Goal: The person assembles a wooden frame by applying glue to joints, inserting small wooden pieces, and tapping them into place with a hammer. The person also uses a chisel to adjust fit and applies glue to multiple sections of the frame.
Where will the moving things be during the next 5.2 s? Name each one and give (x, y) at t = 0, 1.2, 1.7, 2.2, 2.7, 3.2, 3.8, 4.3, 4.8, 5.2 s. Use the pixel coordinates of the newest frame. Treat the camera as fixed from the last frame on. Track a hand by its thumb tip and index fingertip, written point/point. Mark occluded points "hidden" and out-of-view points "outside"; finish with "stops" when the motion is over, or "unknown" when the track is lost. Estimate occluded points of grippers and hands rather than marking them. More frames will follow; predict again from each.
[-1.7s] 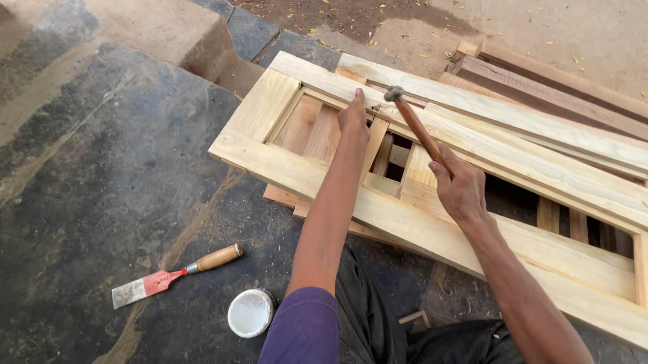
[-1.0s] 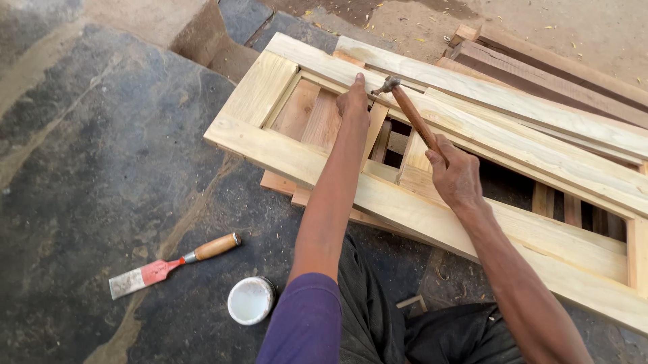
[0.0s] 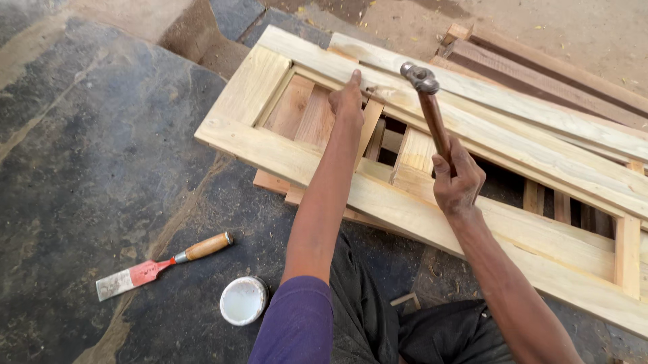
ball-peen hammer with wooden handle: (433, 117) (403, 116) (427, 118) (408, 123) (419, 120) (473, 109) (586, 124) (562, 105) (430, 118) (475, 102)
pale wooden door frame: (471, 132) (471, 132) (471, 132) (471, 132) (471, 132) (471, 132) (479, 141) (481, 145) (480, 146) (480, 140)
left hand: (359, 71)/(343, 93) (358, 70)/(344, 90) (357, 75)/(340, 92) (353, 72)/(340, 85) (345, 68)/(339, 86) (328, 73)/(336, 90) (328, 70)/(339, 80) (325, 75)/(340, 85) (338, 57)/(321, 37) (331, 61)/(317, 42)
right hand: (434, 148)/(445, 129) (425, 152)/(433, 135) (427, 147)/(434, 130) (421, 152)/(428, 131) (428, 153)/(434, 138) (467, 139)/(454, 132) (500, 118)/(488, 118) (522, 127)/(509, 129) (427, 146)/(416, 152) (472, 129)/(455, 134)

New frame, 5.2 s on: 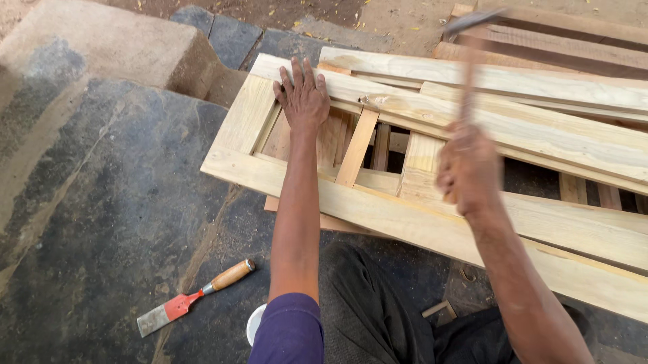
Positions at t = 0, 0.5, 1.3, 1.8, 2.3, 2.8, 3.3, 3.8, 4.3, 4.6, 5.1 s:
ball-peen hammer with wooden handle: (468, 96) (544, 61) (376, 136) (483, 194) (515, 202) (380, 115) (387, 103) (388, 96) (389, 96) (385, 116) (388, 93)
right hand: (467, 127)/(453, 132) (514, 96)/(508, 100) (390, 167)/(397, 171) (477, 237)/(474, 230) (523, 243)/(530, 216) (411, 141)/(396, 109) (414, 136)/(404, 105) (416, 130)/(412, 96) (411, 136)/(409, 101) (408, 142)/(401, 108) (409, 133)/(408, 100)

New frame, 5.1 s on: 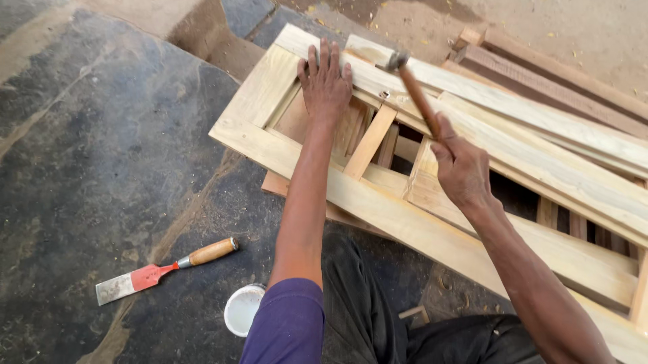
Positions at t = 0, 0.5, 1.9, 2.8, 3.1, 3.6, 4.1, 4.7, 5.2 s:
ball-peen hammer with wooden handle: (422, 102) (465, 167) (413, 315) (418, 335) (423, 332) (605, 294) outside (586, 285) (646, 302)
wide red chisel with wooden handle: (168, 269) (168, 269) (162, 275) (477, 159) (464, 143) (478, 132) (476, 126) (478, 129) (474, 139)
left hand: (348, 66)/(334, 42) (346, 58)/(333, 33) (193, 258)/(194, 244) (495, 172)/(519, 173) (480, 164)/(505, 157) (504, 145)/(515, 133) (502, 141)/(515, 128) (496, 137)/(510, 133) (501, 149)/(506, 151)
right hand: (433, 145)/(440, 113) (467, 216)/(483, 186) (413, 344)/(402, 330) (411, 361)/(407, 342) (417, 359)/(417, 344) (559, 316)/(558, 304) (637, 294)/(634, 271) (577, 270)/(574, 264) (636, 297)/(607, 295)

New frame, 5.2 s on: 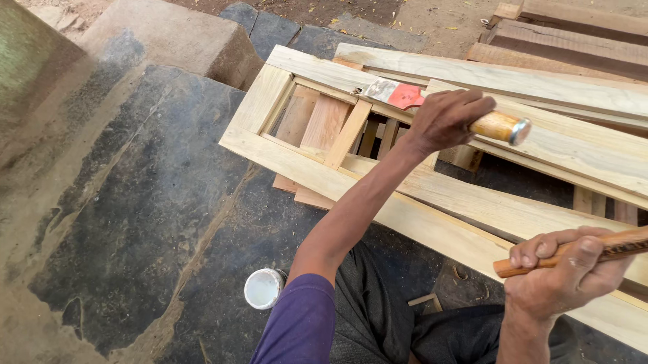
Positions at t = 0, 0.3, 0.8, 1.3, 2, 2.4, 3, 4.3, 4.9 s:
ball-peen hammer with wooden handle: (613, 246) (601, 246) (556, 168) (568, 188) (514, 202) (490, 309) (456, 307) (448, 299) (446, 294)
wide red chisel with wooden handle: (435, 105) (425, 99) (415, 101) (416, 98) (355, 108) (193, 219) (218, 270) stops
left hand: (483, 110)/(484, 111) (471, 101)/(474, 93) (460, 96)/(466, 82) (460, 105)/(467, 93) (397, 87)/(398, 88) (224, 196)/(214, 187) (251, 189)/(238, 173) (344, 110)/(357, 95) (367, 117)/(356, 100)
right hand: (594, 240)/(576, 244) (577, 246)/(561, 244) (514, 195)/(513, 198) (510, 204)/(509, 202) (485, 228)/(482, 234) (477, 336)/(483, 331) (466, 340)/(472, 315) (459, 331)/(465, 306) (462, 326)/(466, 306)

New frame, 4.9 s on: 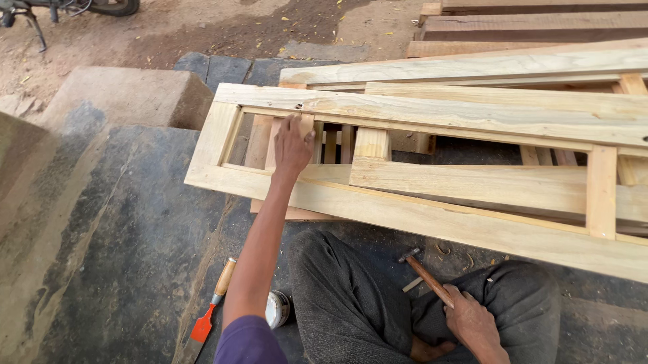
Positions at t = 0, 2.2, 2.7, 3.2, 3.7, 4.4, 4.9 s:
ball-peen hammer with wooden handle: (429, 282) (475, 298) stops
pale wooden door frame: (446, 118) (446, 118) (446, 118) (442, 119) (465, 110) (466, 105) (399, 117)
flat metal putty scraper: hidden outside outside outside outside (497, 140) (328, 114)
right hand: (449, 310)/(449, 289) outside outside outside outside (507, 148)/(505, 131) (350, 128)/(325, 110)

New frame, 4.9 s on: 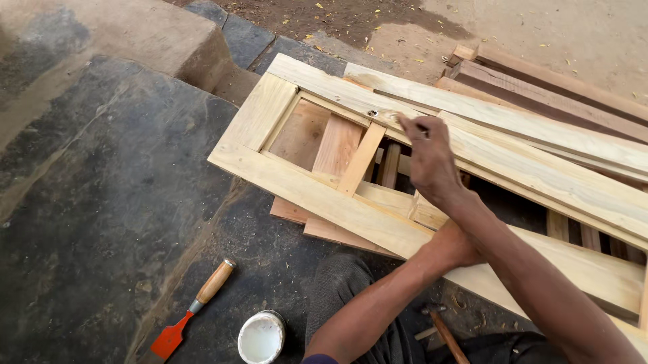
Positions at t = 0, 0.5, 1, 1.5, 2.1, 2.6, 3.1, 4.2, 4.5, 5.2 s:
flat metal putty scraper: (403, 122) (377, 107) (387, 112) (384, 110) (377, 107) (406, 91) (390, 110) (349, 117) (362, 81) (382, 120)
left hand: (501, 246)/(491, 233) (504, 246)/(504, 241) (514, 249)/(504, 231) (515, 249)/(505, 231) (500, 240)/(503, 237) (513, 246)/(501, 229) (509, 246)/(502, 248) (508, 245)/(505, 233) (513, 244)/(505, 234) (508, 241)/(503, 239)
right hand: (419, 146)/(403, 118) (391, 136)/(366, 111) (419, 119)/(380, 122) (411, 103)/(383, 116) (392, 114)/(375, 109) (425, 100)/(405, 101) (395, 89)/(396, 97) (354, 102)/(354, 107) (370, 80)/(358, 78) (402, 134)/(377, 124)

